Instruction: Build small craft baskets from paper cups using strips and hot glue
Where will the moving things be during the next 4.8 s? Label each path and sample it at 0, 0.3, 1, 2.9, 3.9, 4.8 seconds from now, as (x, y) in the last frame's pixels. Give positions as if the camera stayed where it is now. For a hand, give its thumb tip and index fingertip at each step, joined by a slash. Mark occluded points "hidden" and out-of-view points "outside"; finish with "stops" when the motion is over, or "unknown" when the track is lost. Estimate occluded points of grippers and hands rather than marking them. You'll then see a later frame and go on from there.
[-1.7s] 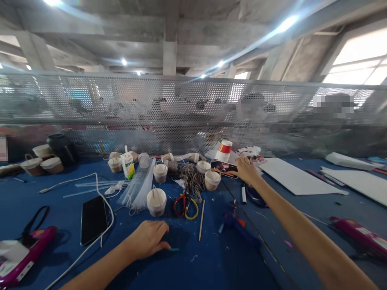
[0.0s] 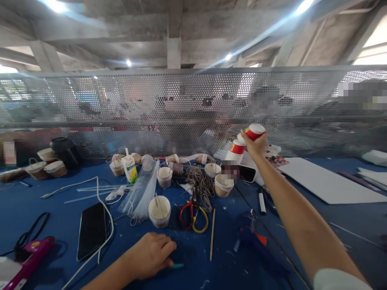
red and white paper cup: (253, 133) (251, 131) (175, 220) (158, 240) (159, 235) (162, 232)
scissors with red and yellow handles: (193, 212) (193, 212) hidden (195, 216) (185, 225) (187, 226)
left hand: (192, 259)/(190, 250) (190, 244)/(191, 234) (188, 247)/(188, 210) (192, 253)/(188, 211) (192, 242)/(184, 211) (192, 243)/(187, 220)
right hand: (260, 131)/(273, 130) (265, 125)/(273, 115) (199, 201)/(198, 203) (214, 195)/(215, 215) (208, 223)/(208, 217) (208, 219)/(209, 217)

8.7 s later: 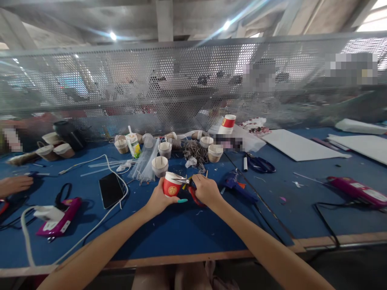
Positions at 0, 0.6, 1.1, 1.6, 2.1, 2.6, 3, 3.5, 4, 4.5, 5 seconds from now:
right hand: (212, 183)/(210, 179) (207, 185)/(210, 178) (213, 182)/(212, 179) (211, 182)/(211, 178) (215, 182)/(212, 179) (213, 182)/(211, 180) (211, 184)/(211, 180) (210, 184)/(210, 180) (205, 192)/(210, 181) (212, 184)/(210, 182) (212, 183)/(210, 181)

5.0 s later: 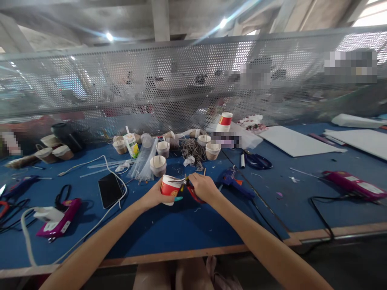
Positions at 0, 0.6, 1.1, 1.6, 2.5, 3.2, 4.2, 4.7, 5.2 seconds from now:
right hand: (210, 181)/(208, 179) (204, 186)/(206, 181) (209, 182)/(208, 180) (210, 182)/(209, 180) (211, 181)/(208, 179) (210, 180)/(208, 180) (206, 186)/(206, 176) stops

